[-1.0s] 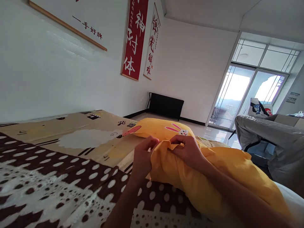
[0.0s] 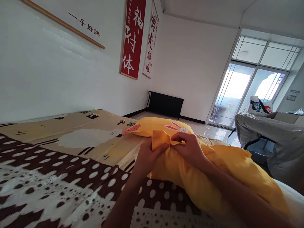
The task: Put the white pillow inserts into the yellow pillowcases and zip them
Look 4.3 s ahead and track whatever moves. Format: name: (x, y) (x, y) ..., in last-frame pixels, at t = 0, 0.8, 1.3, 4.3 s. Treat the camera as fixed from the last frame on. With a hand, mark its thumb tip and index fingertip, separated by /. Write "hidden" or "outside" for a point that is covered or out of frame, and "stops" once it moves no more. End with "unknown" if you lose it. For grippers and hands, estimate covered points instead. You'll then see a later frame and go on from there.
yellow pillowcase: (209, 177) (205, 171) (222, 172) (153, 157)
white pillow insert: (292, 201) (292, 201) (292, 201) (222, 171)
left hand: (168, 145)/(163, 150) (160, 141)/(162, 147) (162, 149)/(158, 146) (179, 167)/(182, 165)
right hand: (172, 144)/(171, 145) (177, 143)/(194, 145) (181, 152)/(177, 154) (196, 165)/(192, 161)

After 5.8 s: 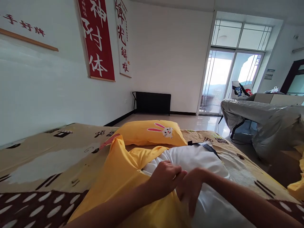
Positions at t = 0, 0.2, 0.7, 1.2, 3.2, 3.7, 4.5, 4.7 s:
yellow pillowcase: (121, 184) (122, 186) (127, 184) (119, 177) (121, 178) (128, 183) (126, 182) (127, 178)
white pillow insert: (204, 181) (201, 186) (197, 182) (198, 186) (214, 212) (208, 194) (203, 197) (205, 198)
left hand: (184, 173)/(176, 182) (168, 163)/(171, 155) (158, 160)/(158, 155) (173, 146)/(171, 143) (118, 139)/(100, 146) (165, 159)/(166, 145) (189, 149)/(189, 151) (187, 157)/(188, 158)
right hand: (189, 213)/(187, 209) (180, 159)/(175, 159) (171, 162)/(173, 153) (168, 167)/(166, 168) (198, 139)/(205, 143) (199, 138)/(202, 143) (183, 164)/(181, 165) (187, 159)/(185, 160)

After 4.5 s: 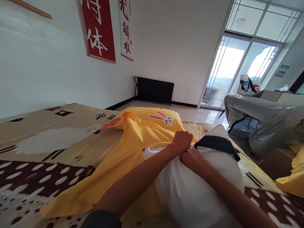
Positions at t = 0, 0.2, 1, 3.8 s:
yellow pillowcase: (126, 161) (127, 158) (129, 163) (191, 133)
white pillow insert: (197, 181) (198, 181) (198, 171) (175, 177)
left hand: (189, 138)/(188, 139) (186, 145)/(186, 145) (173, 196)/(170, 191) (180, 210)/(196, 211)
right hand: (181, 151)/(179, 151) (185, 147)/(183, 148) (191, 196)/(178, 175) (195, 148)/(193, 141)

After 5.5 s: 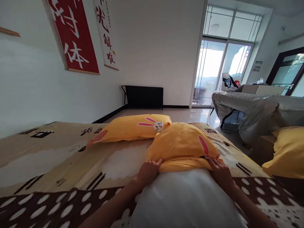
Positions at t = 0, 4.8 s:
yellow pillowcase: (183, 147) (164, 169)
left hand: (154, 166)/(158, 164) (134, 225)/(149, 209)
right hand: (215, 165)/(208, 160) (203, 207)/(196, 203)

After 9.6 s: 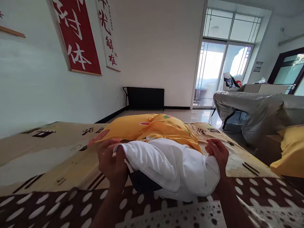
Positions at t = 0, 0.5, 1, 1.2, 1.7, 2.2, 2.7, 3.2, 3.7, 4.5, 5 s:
white pillow insert: (169, 166) (158, 170) (157, 169) (159, 164) (170, 178) (165, 179) (162, 177) (161, 174) (160, 175) (164, 181) (157, 176)
right hand: (208, 141)/(208, 143) (195, 169)/(185, 173) (199, 177)/(195, 181) (206, 152)/(202, 154) (192, 155)/(188, 160) (172, 168)/(172, 175) (167, 190)/(161, 188) (145, 217)/(151, 218) outside (184, 173)/(176, 173) (161, 198)/(148, 178)

